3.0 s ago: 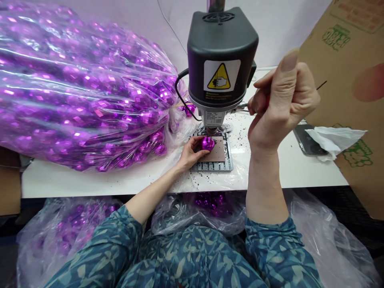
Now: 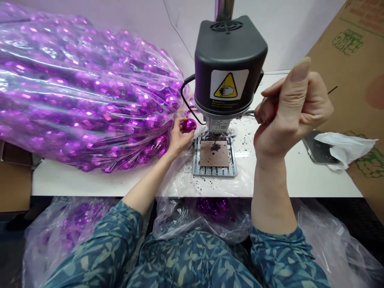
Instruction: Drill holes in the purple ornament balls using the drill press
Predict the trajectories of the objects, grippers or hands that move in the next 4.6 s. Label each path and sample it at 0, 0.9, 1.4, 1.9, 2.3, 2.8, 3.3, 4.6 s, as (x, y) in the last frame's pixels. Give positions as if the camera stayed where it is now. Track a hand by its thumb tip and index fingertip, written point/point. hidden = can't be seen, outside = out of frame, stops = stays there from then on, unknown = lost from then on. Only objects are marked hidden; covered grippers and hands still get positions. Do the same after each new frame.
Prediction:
purple faceted ornament ball: hidden (212, 148) (215, 151) (214, 152) (214, 151) (215, 152) (214, 196) hidden
drill press lever with red knob: (268, 110) (265, 115) (266, 114) (262, 124) (258, 131) (258, 134) (264, 102) (268, 103)
right hand: (308, 63)/(260, 99) (317, 66)/(263, 102) (306, 70)/(264, 103) (299, 93)/(260, 121) (281, 130)/(253, 132) (283, 128)/(253, 132) (308, 39)/(266, 80) (313, 39)/(264, 89)

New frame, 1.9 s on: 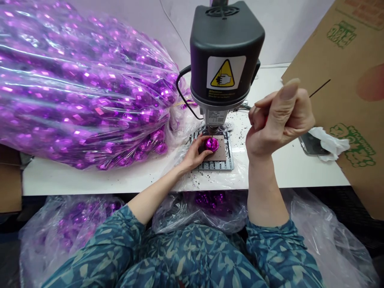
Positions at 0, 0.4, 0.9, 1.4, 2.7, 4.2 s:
purple faceted ornament ball: (212, 145) (211, 144) (212, 145) (213, 185) hidden hidden
drill press lever with red knob: (259, 114) (255, 121) (255, 125) (261, 91) (265, 92) (265, 89)
left hand: (212, 151)/(210, 138) (212, 151)/(210, 138) (212, 151)/(210, 139) (217, 193)/(221, 182) unknown
right hand: (297, 79)/(257, 111) (277, 120)/(251, 123) (280, 117)/(250, 123) (307, 20)/(263, 69) (311, 22)/(261, 78) (308, 22)/(266, 72)

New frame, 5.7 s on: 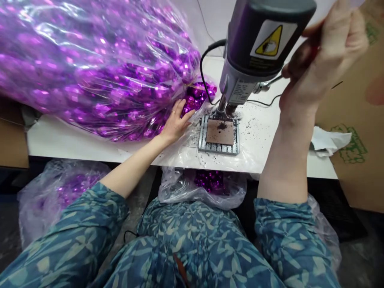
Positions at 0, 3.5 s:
drill press lever with red knob: (297, 64) (307, 43)
clear plastic bag partly filled with ornaments: (203, 186) (195, 180)
left hand: (190, 122)/(194, 113) (184, 145)/(186, 138)
right hand: outside/(310, 39) (233, 138)/(238, 131)

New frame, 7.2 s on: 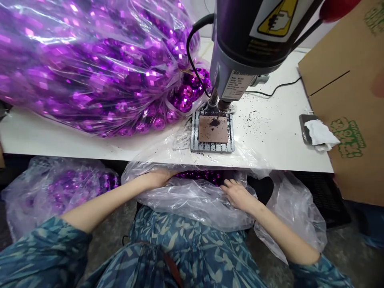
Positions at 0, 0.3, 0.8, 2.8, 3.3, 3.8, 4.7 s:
purple faceted ornament ball: hidden hidden hidden (196, 119) (202, 119) (208, 118) (216, 122)
drill press lever with red knob: (327, 16) (327, 16) (327, 16) hidden (339, 1) outside outside
clear plastic bag partly filled with ornaments: (195, 196) (198, 197) (201, 196) (204, 190) stops
left hand: (170, 183)/(180, 174) (177, 193)/(186, 189) (175, 180)/(181, 180) (197, 115)/(198, 108) (197, 110)/(202, 110) (209, 117)/(204, 110) (217, 131)/(217, 115)
right hand: (222, 199)/(222, 188) (221, 202)/(220, 191) (229, 187)/(221, 182) unknown

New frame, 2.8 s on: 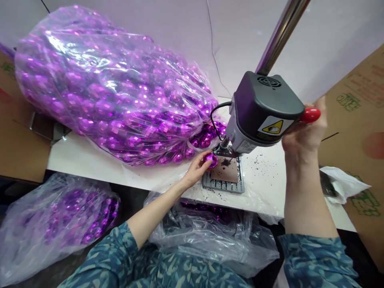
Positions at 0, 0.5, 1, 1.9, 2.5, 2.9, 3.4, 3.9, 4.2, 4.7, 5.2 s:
purple faceted ornament ball: (211, 161) (214, 161) (220, 159) (226, 164) (227, 166) (227, 166) (227, 167) (227, 166) (228, 166) (222, 216) hidden
drill press lever with red knob: hidden (304, 116) (301, 115) (299, 116) (303, 119) (303, 141) (287, 158) (280, 164) (278, 164) (296, 143) (297, 143)
left hand: (212, 158)/(212, 151) (212, 154)/(215, 153) (221, 160)/(216, 153) (227, 172)/(227, 158) (230, 174)/(226, 161) (231, 173)/(226, 161) (231, 173)/(226, 161) (231, 173)/(225, 161) (232, 173)/(225, 161) (228, 212)/(226, 198) (217, 147)/(213, 140)

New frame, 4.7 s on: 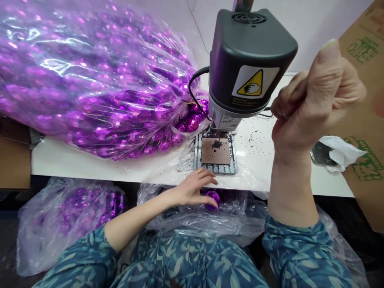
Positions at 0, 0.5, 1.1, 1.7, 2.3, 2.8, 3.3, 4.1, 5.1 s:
purple faceted ornament ball: (193, 125) (201, 124) (216, 146) (217, 148) (218, 148) (212, 203) hidden hidden hidden
drill press lever with red knob: (287, 102) (288, 102) (291, 106) (280, 125) (268, 137) (289, 103) (288, 103) (291, 107) (281, 124)
left hand: (218, 194)/(216, 181) (204, 128)/(201, 120) (218, 152)/(214, 140) (219, 157)/(216, 141) (220, 157)/(217, 142) (211, 183)/(212, 172) unknown
right hand: (345, 47)/(289, 101) (355, 48)/(292, 101) (347, 49)/(295, 98) (318, 109)/(279, 140) (282, 134)/(272, 152) (361, 43)/(298, 96) (338, 51)/(288, 101) (353, 47)/(301, 98) (318, 101)/(287, 137)

